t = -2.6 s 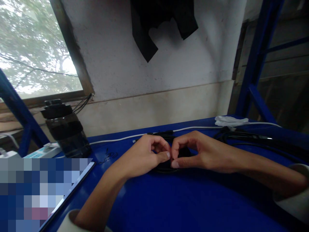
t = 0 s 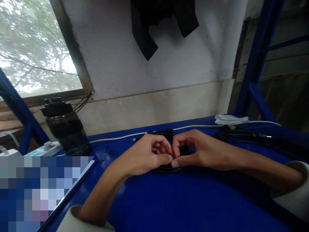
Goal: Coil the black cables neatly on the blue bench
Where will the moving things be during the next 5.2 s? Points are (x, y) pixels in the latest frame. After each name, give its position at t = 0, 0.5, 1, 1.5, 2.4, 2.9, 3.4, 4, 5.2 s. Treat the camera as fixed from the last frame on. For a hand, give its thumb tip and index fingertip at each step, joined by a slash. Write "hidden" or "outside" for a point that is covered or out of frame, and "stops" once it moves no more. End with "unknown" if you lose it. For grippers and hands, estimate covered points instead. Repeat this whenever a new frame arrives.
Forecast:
left hand: (176, 162)/(174, 157) (177, 164)/(174, 158) (176, 165)/(173, 158) (174, 162)/(173, 155) (171, 164)/(173, 157) (173, 163)/(173, 155) (172, 156)/(172, 151) (168, 150)/(170, 145) (163, 134)/(163, 132)
right hand: (172, 166)/(178, 160) (172, 167)/(179, 162) (173, 168)/(179, 163) (173, 168)/(176, 164) (174, 168)/(173, 167) (173, 168)/(175, 165) (171, 165)/(175, 161) (167, 163)/(171, 156) (163, 169)/(165, 158)

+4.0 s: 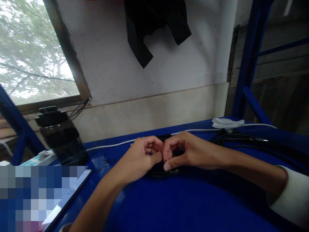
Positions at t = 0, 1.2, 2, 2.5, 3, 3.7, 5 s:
coiled black cable: (161, 161) (159, 163) (159, 164) (160, 164) (160, 165) (158, 157) (154, 156)
left hand: (165, 158)/(167, 154) (160, 141)/(160, 139) (160, 143)/(161, 141) (160, 143)/(162, 141) (158, 143)/(161, 141) (140, 132)/(139, 132) (142, 141)/(144, 138)
right hand: (164, 173)/(168, 165) (159, 180)/(162, 167) (159, 182)/(162, 169) (160, 183)/(162, 170) (160, 181)/(162, 168) (155, 162)/(163, 154) (152, 168)/(163, 165)

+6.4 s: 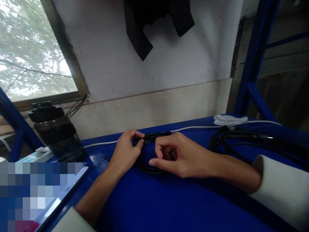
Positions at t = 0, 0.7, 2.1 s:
left hand: (141, 140)/(144, 137) (141, 140)/(144, 137) (146, 144)/(146, 135)
right hand: (151, 166)/(163, 162) (150, 168)/(163, 162) (149, 177)/(159, 171)

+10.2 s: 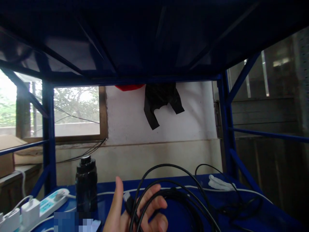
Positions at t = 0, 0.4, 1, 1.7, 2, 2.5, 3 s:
long black cable: hidden (156, 195) (158, 222) (163, 227) (163, 220) (162, 215) (162, 226)

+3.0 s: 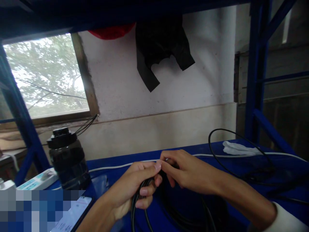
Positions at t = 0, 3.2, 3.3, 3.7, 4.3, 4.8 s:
long black cable: (169, 203) (180, 150) (180, 151) (180, 152) (178, 157) (169, 197)
right hand: (159, 163)/(164, 173) (177, 129)/(181, 145) (177, 129)/(181, 145) (176, 130)/(180, 145) (173, 133)/(177, 148) (163, 148)/(161, 162)

